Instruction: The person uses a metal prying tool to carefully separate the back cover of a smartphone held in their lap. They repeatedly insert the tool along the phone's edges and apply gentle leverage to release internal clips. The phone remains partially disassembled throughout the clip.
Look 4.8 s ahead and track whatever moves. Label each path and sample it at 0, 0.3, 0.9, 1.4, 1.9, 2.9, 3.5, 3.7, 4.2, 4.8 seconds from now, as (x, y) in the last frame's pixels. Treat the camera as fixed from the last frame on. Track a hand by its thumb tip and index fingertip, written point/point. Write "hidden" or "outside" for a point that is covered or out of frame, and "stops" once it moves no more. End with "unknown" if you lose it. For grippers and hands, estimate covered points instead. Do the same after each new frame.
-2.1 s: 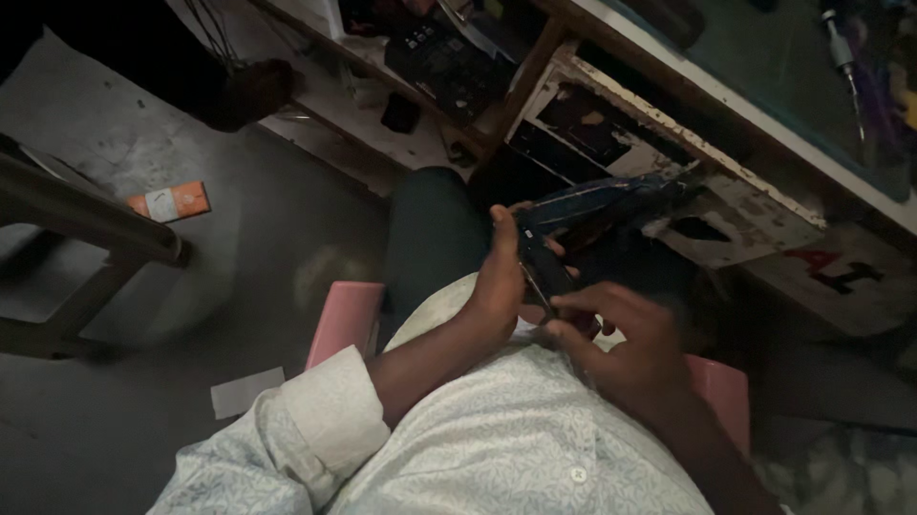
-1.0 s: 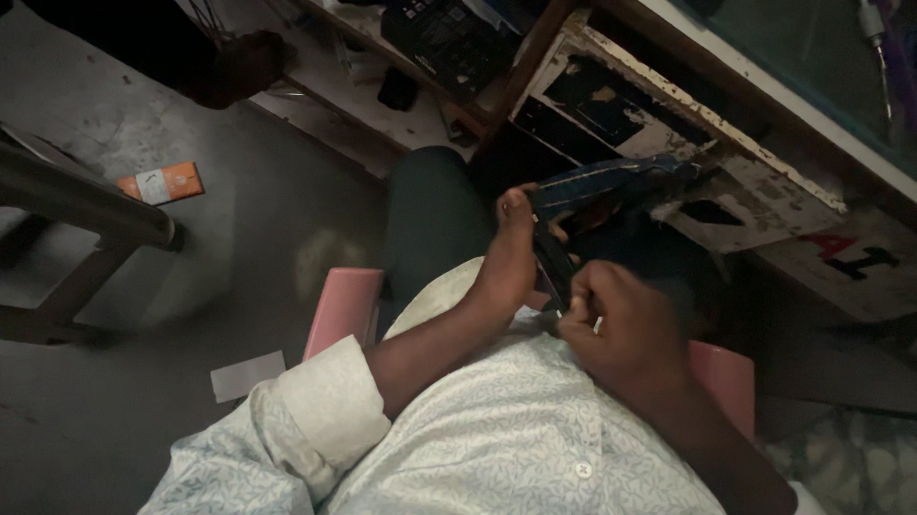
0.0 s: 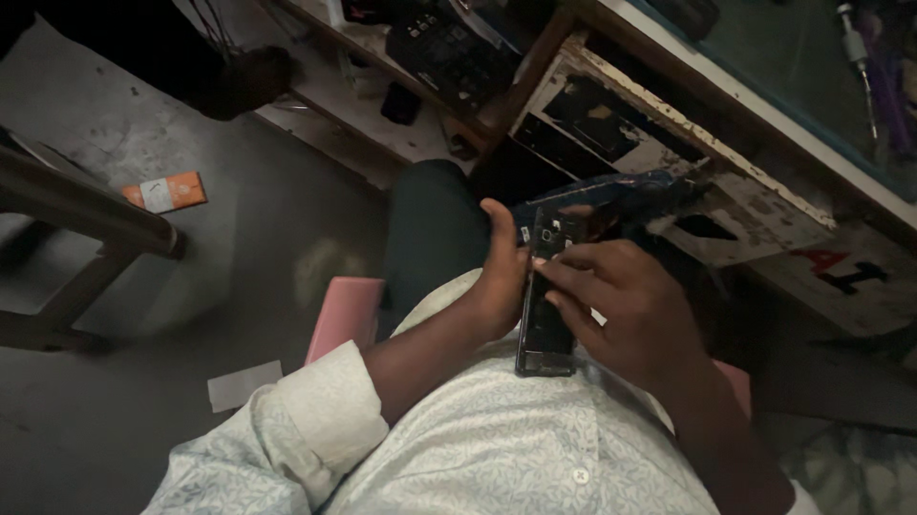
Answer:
black smartphone without back cover: (549, 298) (545, 300) (556, 294) (563, 302) (565, 301) (556, 301) (560, 308) (555, 306) (566, 311) (566, 314)
left hand: (479, 199)/(587, 211) (482, 202)/(586, 220) (511, 205)/(602, 244) (541, 207)/(609, 249) (542, 210)/(611, 258) (521, 203)/(587, 211) (522, 206)/(592, 220) (516, 202)/(591, 215) (536, 200)/(620, 208) (537, 201)/(627, 222)
right hand: (553, 301)/(546, 267) (549, 297)/(536, 274) (587, 223)/(578, 201) (577, 224)/(579, 213) (577, 215)/(579, 216) (864, 94)/(864, 89) (848, 125)/(876, 118) (899, 98)/(915, 95) (767, 218)/(763, 197) (639, 270)/(645, 253)

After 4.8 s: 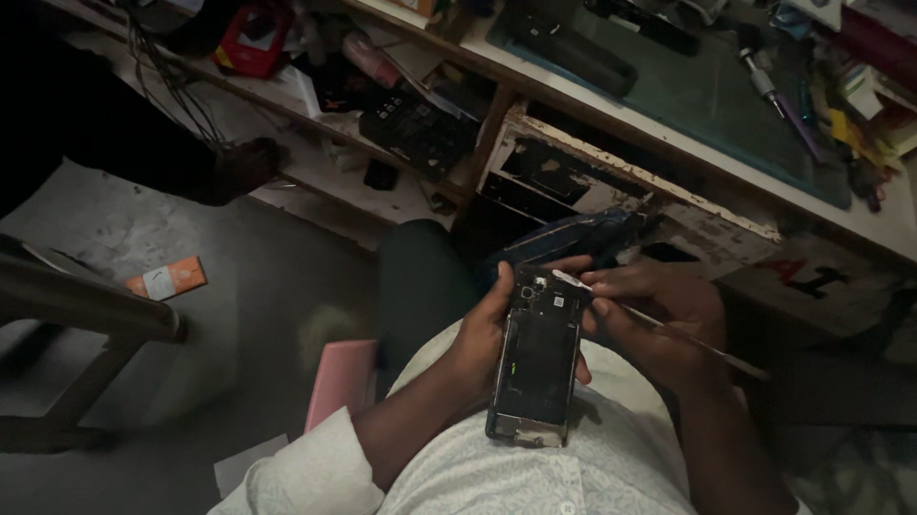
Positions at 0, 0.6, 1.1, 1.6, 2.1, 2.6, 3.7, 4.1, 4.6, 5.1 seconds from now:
thin metal prying tool: (659, 323) (644, 319) (629, 314) (632, 305) stops
right hand: (598, 307)/(600, 291) (583, 307)/(583, 294) (566, 302)/(571, 287) (571, 299)/(571, 283) (584, 294)/(578, 284) (574, 298)/(569, 284) (576, 296)/(567, 287) stops

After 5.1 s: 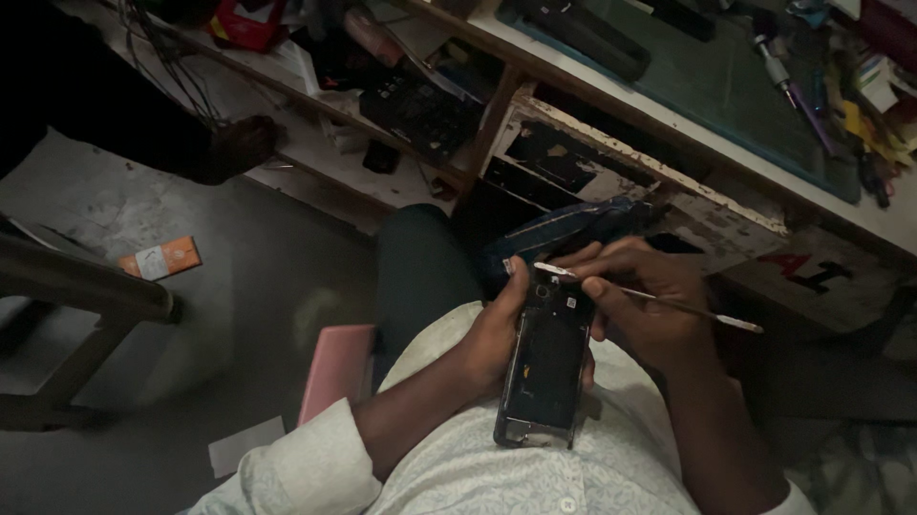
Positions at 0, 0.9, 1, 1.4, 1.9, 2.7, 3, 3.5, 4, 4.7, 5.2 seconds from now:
thin metal prying tool: (649, 296) (651, 301) (654, 301) (645, 300) (646, 301) (637, 305) (651, 302) (644, 303) (645, 303) (642, 308) (626, 278)
left hand: (509, 249)/(591, 247) (506, 251)/(589, 251) (506, 251)/(587, 249) (506, 249)/(592, 249) (502, 249)/(589, 247) (502, 250)/(588, 249) (508, 251)/(598, 271) (507, 250)/(597, 260) (506, 253)/(590, 254) (505, 251)/(591, 251) (505, 253)/(594, 290)
right hand: (590, 285)/(580, 281) (586, 285)/(579, 275) (590, 285)/(581, 280) (584, 288)/(577, 278) (586, 295)/(582, 284) (575, 291)/(575, 279) (592, 286)/(587, 277) (586, 292)/(579, 279) (586, 295)/(582, 284) (585, 294)/(581, 284) (582, 262)/(579, 251)

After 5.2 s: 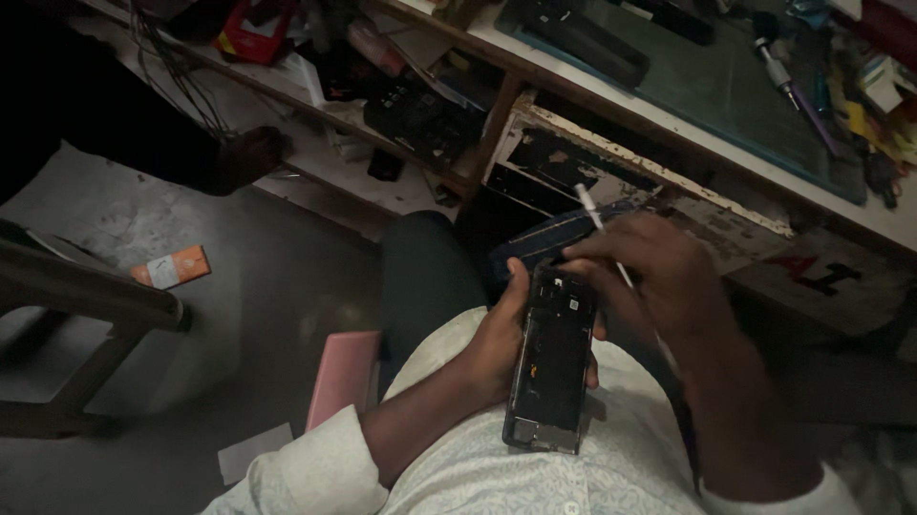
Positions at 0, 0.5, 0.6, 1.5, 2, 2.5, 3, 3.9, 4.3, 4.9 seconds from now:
black smartphone without back cover: (552, 360) (561, 368) (565, 368) (572, 360) (575, 351) (580, 358) (573, 383) (557, 381) (551, 377) (574, 356)
thin metal prying tool: (628, 279) (605, 272) (602, 281) (611, 279) (604, 266) (612, 295) (592, 300) (675, 287) (652, 274) (637, 284)
left hand: (506, 256)/(596, 291) (527, 259)/(606, 305) (529, 262)/(598, 297) (540, 262)/(608, 304) (544, 264)/(610, 321) (551, 268)/(615, 321) (558, 272)/(626, 333) (523, 262)/(627, 298) (518, 254)/(609, 309) (555, 268)/(619, 309)
right hand: (583, 263)/(580, 252) (559, 281)/(554, 270) (564, 285)/(557, 274) (567, 289)/(561, 279) (569, 284)/(565, 280) (584, 304)/(575, 286) (597, 316)/(589, 293) (636, 275)/(646, 289) (599, 280)/(598, 267) (584, 288)/(577, 278)

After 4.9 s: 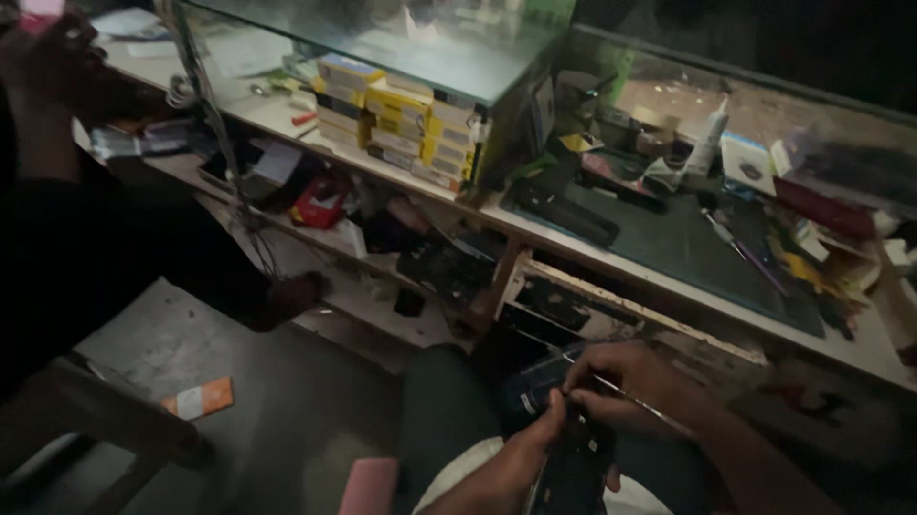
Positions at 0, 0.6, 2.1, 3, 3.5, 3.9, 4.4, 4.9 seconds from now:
black smartphone without back cover: (576, 465) (550, 453) (571, 451) (587, 408) (539, 430) (556, 452) (553, 454) (546, 458)
thin metal prying tool: (623, 393) (545, 208) (627, 409) (627, 432) (626, 440) (661, 483) (679, 474) outside
left hand: (552, 379)/(613, 419) (523, 377)/(584, 399) (534, 381)/(584, 391) (517, 387)/(549, 376) (570, 428)/(576, 408) (565, 438)/(582, 416) (571, 454)/(584, 428) (561, 450)/(576, 433)
right hand: (578, 398)/(572, 389) (597, 204)/(502, 194) (575, 404)/(558, 384) (650, 391)/(640, 393) (607, 437)/(608, 441) (613, 458)/(617, 471) (703, 451)/(633, 449) outside/(648, 503)

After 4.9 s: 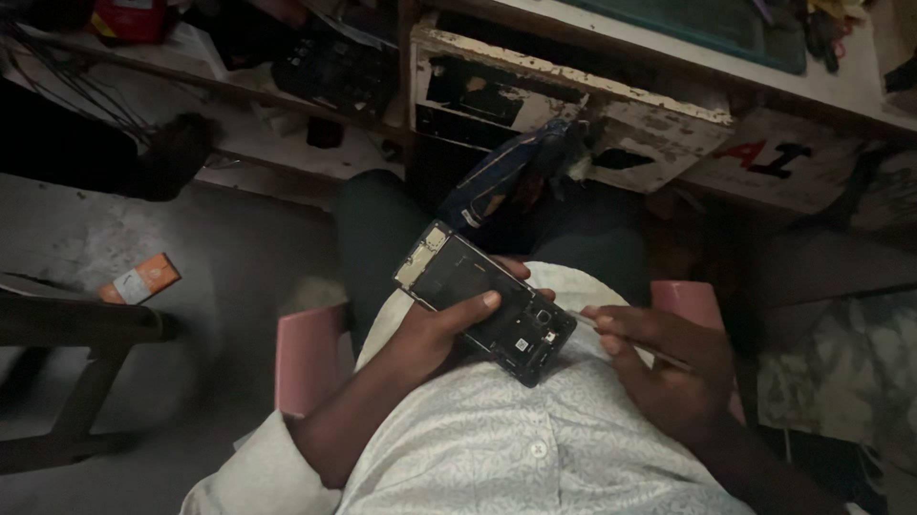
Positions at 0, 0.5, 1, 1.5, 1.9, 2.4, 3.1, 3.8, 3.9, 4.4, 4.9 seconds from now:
black smartphone without back cover: (484, 303) (488, 304) (490, 308) (488, 309) (489, 309) (491, 309) (495, 314) (519, 317) (519, 311) (512, 312) (509, 312)
thin metal prying tool: (655, 353) (657, 368) (653, 371) (633, 357) (609, 334) (582, 295) (582, 292) (579, 281) (581, 278) (595, 267) (604, 272)
left hand: (499, 294)/(520, 269) (499, 299)/(527, 269) (504, 302)/(524, 272) (504, 305)/(529, 282) (500, 307)/(513, 272) (503, 310)/(515, 285) (503, 312)/(512, 287) (527, 296)/(532, 280) (517, 273)/(521, 274) (496, 257)/(517, 211) (501, 263)/(525, 222)
right hand: (608, 337)/(603, 325) (593, 355)/(592, 335) (583, 345)/(578, 322) (562, 327)/(556, 306) (544, 307)/(539, 283) (511, 271)/(504, 246) (519, 280)/(515, 260) (520, 262)/(518, 238) (523, 252)/(521, 242) (545, 249)/(544, 226) (550, 252)/(546, 233)

